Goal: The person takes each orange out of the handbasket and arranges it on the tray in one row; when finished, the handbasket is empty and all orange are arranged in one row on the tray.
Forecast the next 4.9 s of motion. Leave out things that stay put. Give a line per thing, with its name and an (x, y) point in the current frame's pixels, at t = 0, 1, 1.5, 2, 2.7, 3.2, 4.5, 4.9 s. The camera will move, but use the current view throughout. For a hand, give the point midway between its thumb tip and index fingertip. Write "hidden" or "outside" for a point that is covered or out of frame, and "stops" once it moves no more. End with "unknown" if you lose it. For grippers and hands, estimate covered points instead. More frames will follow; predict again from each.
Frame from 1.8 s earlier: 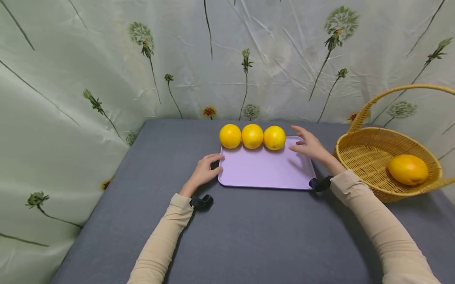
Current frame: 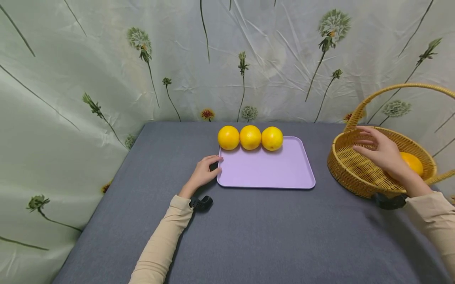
orange: (407, 166) (402, 166) (395, 165) (391, 167) (381, 159) (373, 152) (355, 132) (337, 132)
right hand: (355, 137) (393, 144) (392, 154) (390, 161) (377, 154) (369, 149) (352, 132) (334, 130)

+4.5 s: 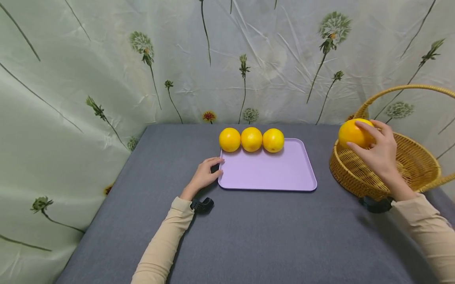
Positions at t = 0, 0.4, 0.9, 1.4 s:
orange: (356, 134) (338, 133) (316, 134) (302, 142)
right hand: (353, 134) (335, 132) (314, 131) (299, 137)

